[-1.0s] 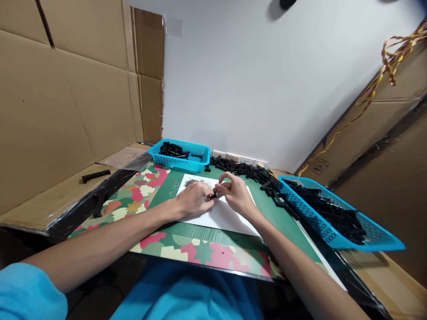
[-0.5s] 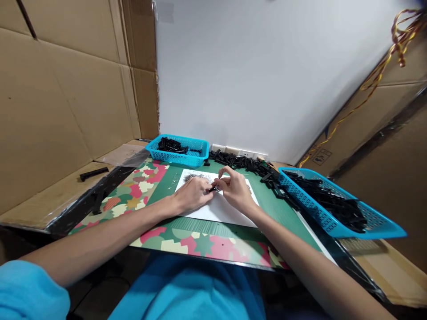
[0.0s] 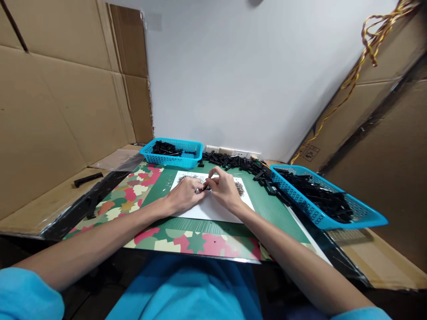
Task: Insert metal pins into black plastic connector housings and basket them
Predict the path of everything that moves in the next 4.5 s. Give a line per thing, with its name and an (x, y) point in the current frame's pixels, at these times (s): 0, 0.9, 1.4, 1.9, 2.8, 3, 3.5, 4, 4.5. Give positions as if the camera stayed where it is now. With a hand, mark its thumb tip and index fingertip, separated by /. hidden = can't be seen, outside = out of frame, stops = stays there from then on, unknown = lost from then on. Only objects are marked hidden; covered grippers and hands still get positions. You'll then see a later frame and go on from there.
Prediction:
black plastic connector housing: (206, 188) (214, 178) hidden hidden hidden hidden hidden hidden hidden
black plastic connector housing: hidden hidden hidden hidden (221, 156) (201, 169) (186, 156) (193, 160) (192, 165)
left hand: (206, 191)/(201, 198) (206, 179)/(208, 174) (198, 175)/(204, 168) (193, 172)/(198, 173) (200, 167)/(206, 172) (200, 164)/(206, 174) (192, 159)/(190, 167) (196, 164)/(199, 163) (197, 161)/(199, 163)
right hand: (208, 181)/(209, 180) (217, 177)/(215, 179) unknown

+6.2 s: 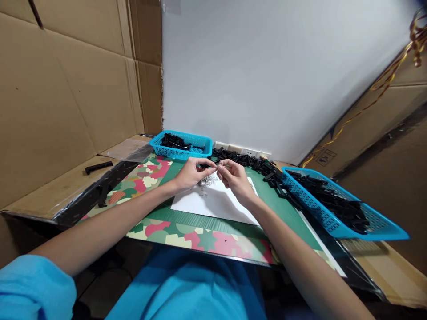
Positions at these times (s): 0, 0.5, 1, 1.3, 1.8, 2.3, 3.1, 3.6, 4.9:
black plastic connector housing: (204, 166) (208, 161) (217, 163) (216, 162) (215, 164) (214, 165) (214, 166) (217, 167) (218, 184)
left hand: (217, 169)/(217, 169) (211, 158)/(217, 158) (222, 176)/(223, 155) (220, 179)/(222, 158) (220, 179)/(220, 163) (219, 181)/(218, 166) (218, 181)/(220, 166) (220, 180)/(224, 171) (213, 186)/(214, 186)
right hand: (218, 164)/(220, 169) (222, 163)/(224, 166) (222, 171)/(220, 170) (219, 171)/(217, 170) (221, 173)/(217, 170) (220, 175)/(213, 173) (223, 176)/(213, 173) (218, 174)/(216, 172) (225, 173)/(221, 179)

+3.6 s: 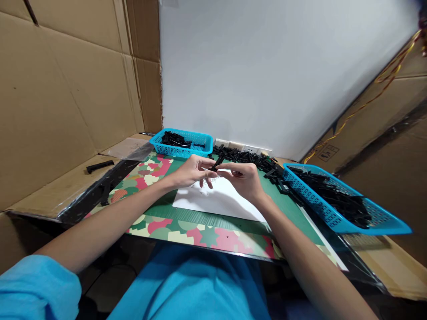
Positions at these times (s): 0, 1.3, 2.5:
black plastic connector housing: (218, 164) (219, 181) (216, 180)
left hand: (221, 177)/(225, 168) (215, 183)/(215, 183) (215, 183)/(217, 184)

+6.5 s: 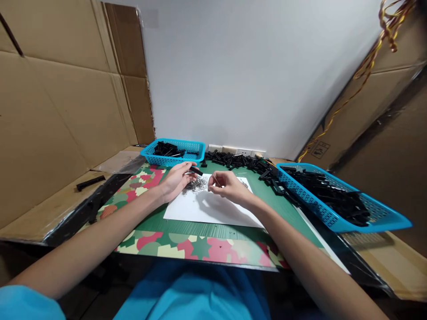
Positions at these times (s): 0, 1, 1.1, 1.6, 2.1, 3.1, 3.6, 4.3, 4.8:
black plastic connector housing: (195, 171) (207, 180) (206, 182) (206, 182) (206, 178) (205, 175) (207, 173) stops
left hand: (193, 162)/(196, 164) (208, 178)/(211, 178) (209, 179)/(212, 181) (209, 179)/(211, 181) (206, 175)/(212, 178) (213, 182)/(211, 174) (211, 180)/(212, 168) (210, 180)/(211, 170) (208, 182)/(210, 173)
right hand: (209, 188)/(209, 188) (213, 174)/(212, 174) (212, 176)/(211, 176) (210, 175)/(210, 175) (210, 176)/(208, 175) (212, 173)/(212, 173) (215, 174)/(213, 176) (213, 177)/(212, 180) (213, 179)/(208, 179)

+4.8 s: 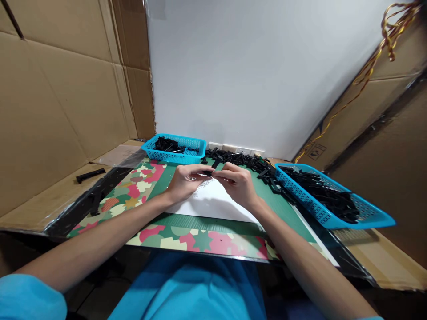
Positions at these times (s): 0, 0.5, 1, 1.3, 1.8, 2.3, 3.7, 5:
black plastic connector housing: (211, 168) (213, 168) (211, 175) (213, 181) (215, 188) (213, 187) (213, 186) hidden
left hand: (211, 178)/(213, 170) (214, 174)/(212, 166) (215, 179)/(213, 174) (211, 185)/(212, 182) (209, 190)/(212, 188) (210, 189)/(213, 188) (208, 188)/(209, 189) (185, 154)/(190, 153)
right hand: (217, 175)/(211, 176) (216, 175)/(213, 171) (218, 175)/(214, 177) (225, 164)/(217, 162) (219, 168)/(219, 170) (213, 171)/(217, 173) (214, 170)/(217, 174) unknown

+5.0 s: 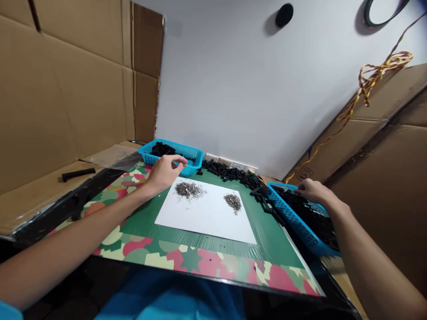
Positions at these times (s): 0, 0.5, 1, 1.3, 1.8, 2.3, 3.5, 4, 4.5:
black plastic connector housing: hidden hidden hidden hidden (194, 157) (191, 170) (196, 178) (198, 178) (198, 181)
left hand: (184, 164)/(188, 163) (173, 157)/(172, 153) (174, 163)/(173, 159) (173, 160)/(172, 157) (195, 157)/(192, 152) (193, 161)/(190, 165) (201, 170)/(206, 172) (206, 178)/(208, 172) (206, 183)/(209, 174)

